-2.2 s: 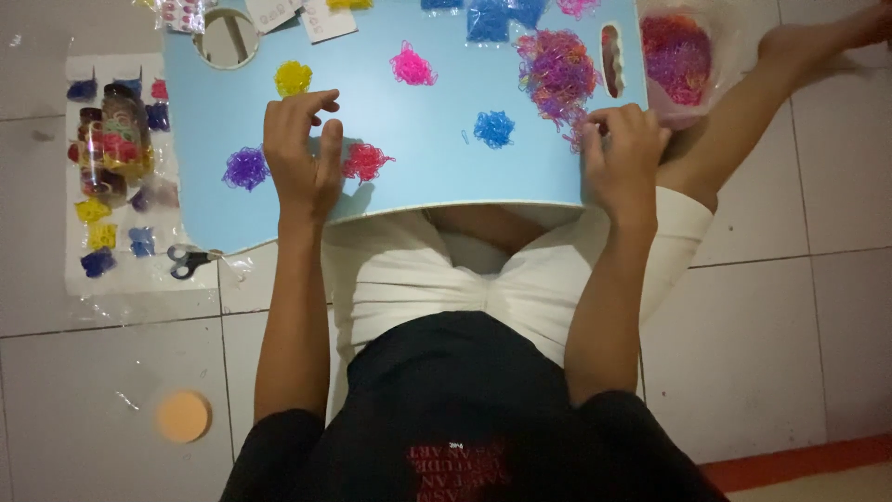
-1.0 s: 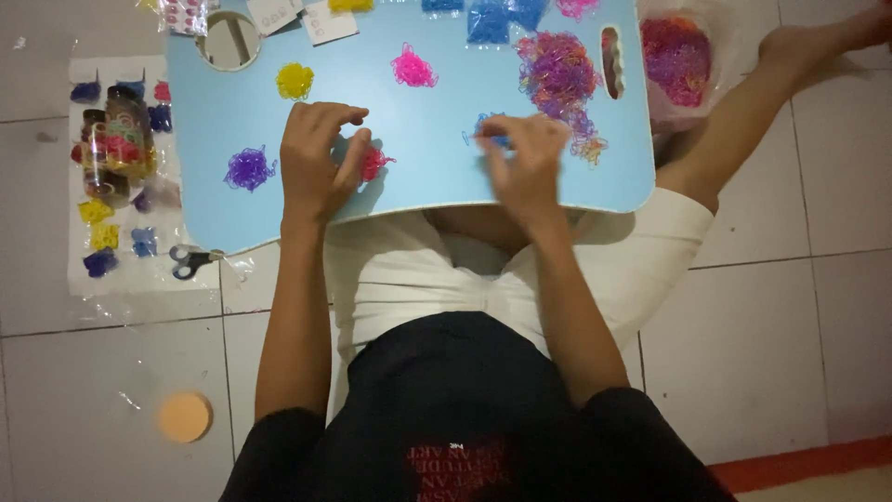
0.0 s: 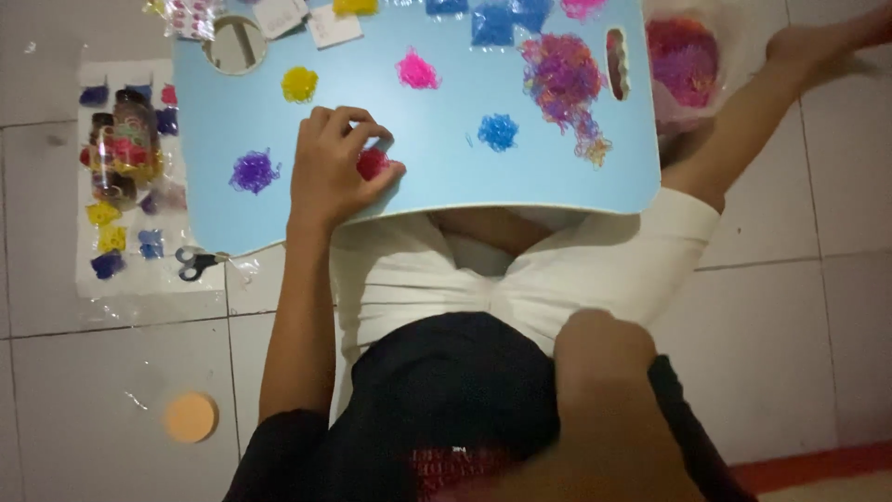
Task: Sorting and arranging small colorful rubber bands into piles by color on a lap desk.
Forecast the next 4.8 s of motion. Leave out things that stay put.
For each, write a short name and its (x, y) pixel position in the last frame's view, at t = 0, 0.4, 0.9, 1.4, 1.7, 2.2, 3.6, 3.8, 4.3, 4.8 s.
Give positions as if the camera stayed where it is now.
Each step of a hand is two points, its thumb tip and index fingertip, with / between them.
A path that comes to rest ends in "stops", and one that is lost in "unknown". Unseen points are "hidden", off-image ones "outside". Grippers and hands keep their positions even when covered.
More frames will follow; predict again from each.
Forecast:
left hand: (396, 163)/(387, 137) (395, 162)/(383, 145) (385, 160)/(380, 139) (383, 157)/(386, 131) stops
right hand: (483, 257)/(448, 256) (628, 288)/(606, 354) (662, 121)/(646, 119) (604, 151)/(600, 140) (596, 133)/(598, 122) (595, 118)/(592, 108) (607, 126)/(604, 120) (606, 118)/(605, 113) (598, 134)/(600, 126) (605, 128)/(603, 130)

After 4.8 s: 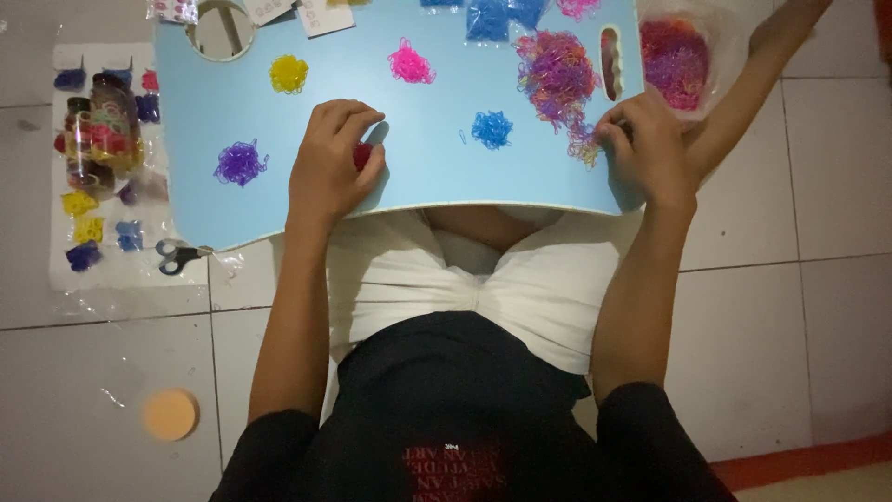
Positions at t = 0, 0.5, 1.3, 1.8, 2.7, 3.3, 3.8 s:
purple rubber band: hidden hidden (456, 131) (396, 137) hidden hidden hidden
yellow rubber band: hidden hidden hidden hidden (575, 109) (464, 164) (284, 65)
left hand: (373, 146)/(379, 119) (373, 146)/(379, 118) (403, 153)/(393, 129) (385, 133)/(382, 137) (242, 150)/(237, 150) (460, 167)/(461, 157) (280, 71)/(283, 69)
right hand: (603, 127)/(600, 129) (602, 120)/(600, 125) (455, 123)/(455, 127) (406, 131)/(404, 136) (576, 118)/(589, 109) (464, 165)/(470, 162) (496, 150)/(500, 140)

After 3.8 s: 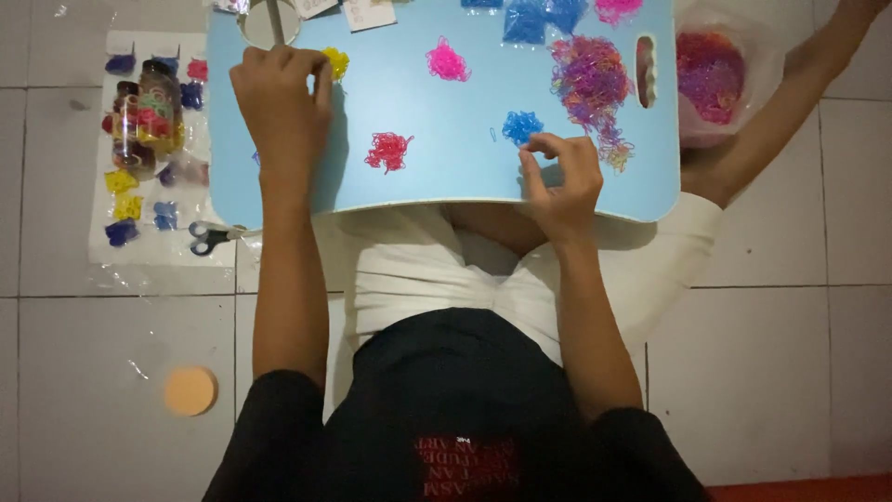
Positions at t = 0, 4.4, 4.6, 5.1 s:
right hand: (526, 150)/(531, 140) (543, 66)/(546, 60) (561, 71)/(568, 64) (628, 112)/(629, 104)

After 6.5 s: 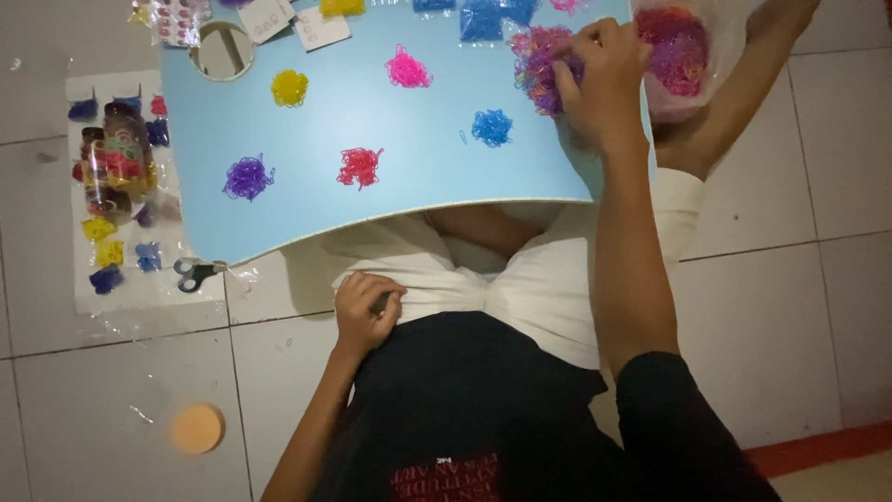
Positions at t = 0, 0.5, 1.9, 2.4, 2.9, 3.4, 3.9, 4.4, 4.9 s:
left hand: (396, 290)/(401, 294) (395, 290)/(401, 294) (395, 279)/(401, 281) (388, 273)/(398, 275) stops
right hand: (556, 64)/(561, 50) (542, 65)/(540, 59) (573, 46)/(570, 43) (569, 53)/(565, 48) (567, 51)/(562, 44) (548, 56)/(541, 52) (550, 92)/(545, 84) (530, 90)/(539, 80) (547, 75)/(546, 74)

